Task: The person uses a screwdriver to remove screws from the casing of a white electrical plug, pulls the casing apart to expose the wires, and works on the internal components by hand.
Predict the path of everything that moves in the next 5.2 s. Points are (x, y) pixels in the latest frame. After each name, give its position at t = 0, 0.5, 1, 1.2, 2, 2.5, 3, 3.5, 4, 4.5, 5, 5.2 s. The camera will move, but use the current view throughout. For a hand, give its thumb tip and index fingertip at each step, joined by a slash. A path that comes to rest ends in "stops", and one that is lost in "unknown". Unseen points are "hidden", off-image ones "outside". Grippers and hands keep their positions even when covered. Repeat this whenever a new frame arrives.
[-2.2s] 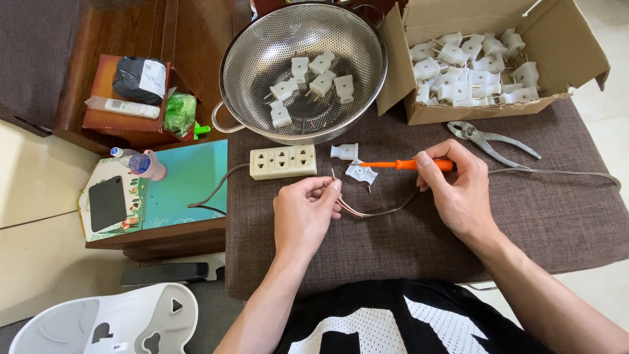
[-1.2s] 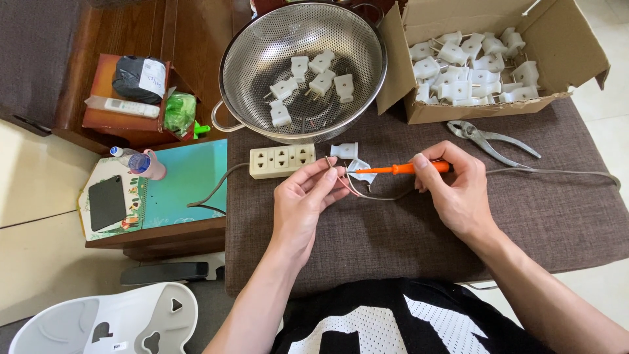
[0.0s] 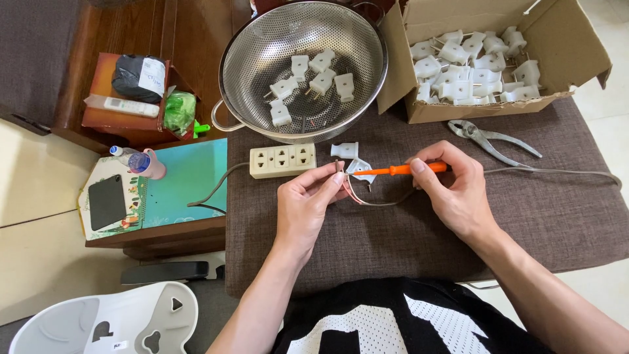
small metal plug pin: (339, 168) (340, 169) (340, 169) (340, 169) (339, 169) (340, 169) (338, 169) (323, 161) (315, 162) (329, 163) (337, 165) (340, 164)
left hand: (344, 176)/(342, 163) (345, 177)/(341, 164) (343, 174)/(341, 165) (345, 175)/(342, 166) (343, 175)/(340, 164) (345, 177)/(343, 167) (342, 175)/(341, 166) (328, 168)/(331, 160) (323, 166)/(327, 161) (338, 173)/(335, 161) (344, 172)/(338, 158) (345, 173)/(340, 159)
right hand: (415, 160)/(413, 166) (423, 152)/(411, 166) (412, 163)/(410, 159) (420, 156)/(408, 153) (417, 155)/(410, 154) (417, 157)/(412, 152) (409, 163)/(412, 152) (420, 152)/(412, 158) stops

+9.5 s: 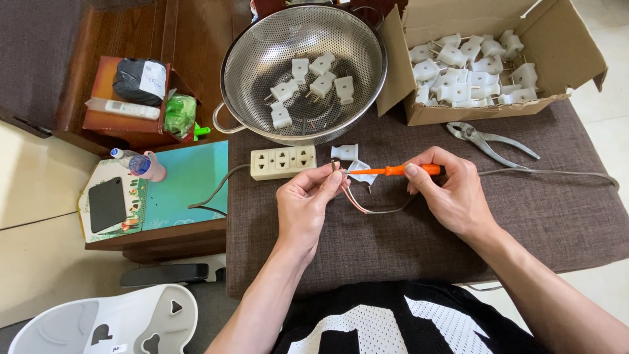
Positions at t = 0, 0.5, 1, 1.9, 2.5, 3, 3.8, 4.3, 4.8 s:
orange screwdriver: (395, 171) (395, 170) (403, 154) (395, 154) (394, 154) (395, 155) (396, 169) stops
right hand: (407, 165)/(403, 167) (407, 163)/(405, 168) (416, 155)/(412, 148) (407, 161)/(396, 149) (407, 162)/(395, 149) (411, 158)/(401, 147) (418, 157)/(404, 163) (419, 156)/(405, 165) (423, 154)/(407, 165)

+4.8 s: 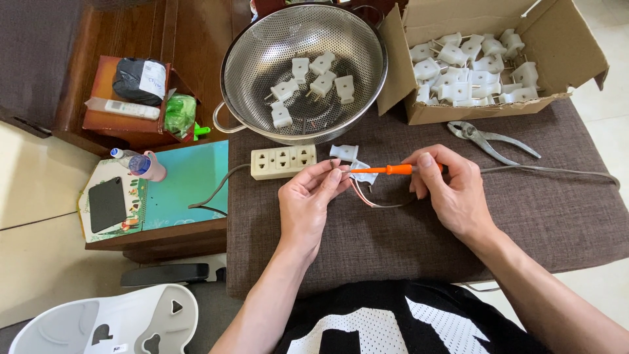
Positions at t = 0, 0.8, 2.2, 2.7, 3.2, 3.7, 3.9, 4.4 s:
orange screwdriver: (396, 170) (395, 170) (396, 171) (398, 171) (399, 144) (388, 152) stops
grey cable with stripped ends: (493, 169) (494, 168) (496, 168) (496, 169) (497, 172) (497, 172) (512, 186) (520, 179)
small metal plug pin: (341, 170) (339, 168) (342, 167) (342, 167) (341, 186) (340, 187) (341, 187) (331, 177)
left hand: (341, 172)/(339, 160) (339, 169)/(338, 159) (343, 171)/(342, 159) (344, 172)/(343, 162) (342, 192)/(337, 183) (343, 191)/(340, 192) (344, 192)/(340, 191) (333, 185)/(332, 168)
right hand: (423, 153)/(407, 165) (409, 160)/(403, 168) (406, 165)/(404, 171) (411, 160)/(407, 167) (413, 156)/(411, 135) (440, 192)/(427, 171) (438, 206)/(438, 199) (454, 161)/(453, 160)

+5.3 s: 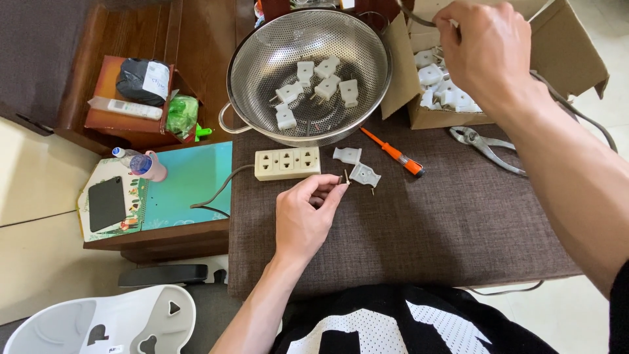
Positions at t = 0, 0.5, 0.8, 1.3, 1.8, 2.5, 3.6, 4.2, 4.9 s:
grey cable with stripped ends: (539, 80) (496, 60) (436, 38) (413, 29) (515, 98) stops
white plug casing half: (347, 155) (347, 155) (347, 155) (347, 155) (347, 155) (347, 155) (352, 156) (376, 172) (359, 201)
white plug casing half: (366, 176) (366, 176) (366, 176) (366, 176) (366, 176) (373, 163) hidden (382, 162) (382, 162)
small metal plug pin: (341, 180) (336, 180) (337, 181) (338, 180) (334, 179) (334, 179) (339, 181) (340, 181) (349, 192)
left hand: (345, 188)/(343, 185) (343, 188)/(341, 172) (342, 188)/(343, 174) (342, 188)/(342, 173) (333, 183)/(333, 181) (334, 182)/(329, 180) (339, 186)/(339, 177) (340, 187)/(341, 178) (351, 198)/(351, 192)
right hand: (454, 25)/(441, 30) (438, 31)/(414, 17) (425, 36)/(413, 17) (428, 35)/(406, 15) (431, 49)/(424, 42) (381, 174)/(381, 155) (361, 164)/(354, 149) (381, 161)/(378, 161) (356, 197)/(352, 180)

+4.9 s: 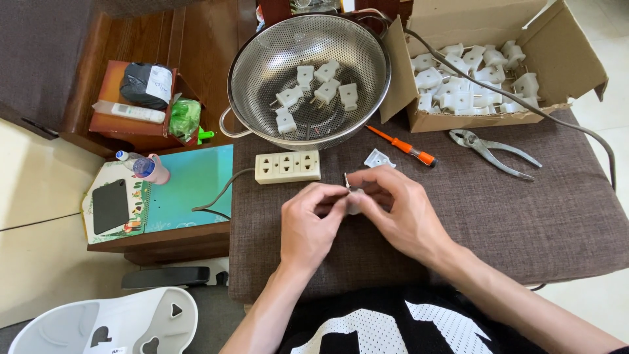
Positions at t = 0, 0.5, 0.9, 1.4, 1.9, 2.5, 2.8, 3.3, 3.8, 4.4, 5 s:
left hand: (348, 198)/(348, 192) (345, 197)/(343, 188) (347, 195)/(346, 185) (341, 192)/(343, 185) (348, 195)/(344, 187) (346, 192)/(342, 188) (347, 190)/(346, 186) (346, 190)/(345, 190) (345, 188)/(344, 189) (344, 187)/(348, 191) (343, 185)/(344, 175)
right hand: (353, 197)/(350, 181) (353, 207)/(345, 182) (355, 203)/(357, 170) (360, 198)/(354, 179) (361, 193)/(352, 180) (358, 195)/(349, 184) (358, 195)/(350, 184) stops

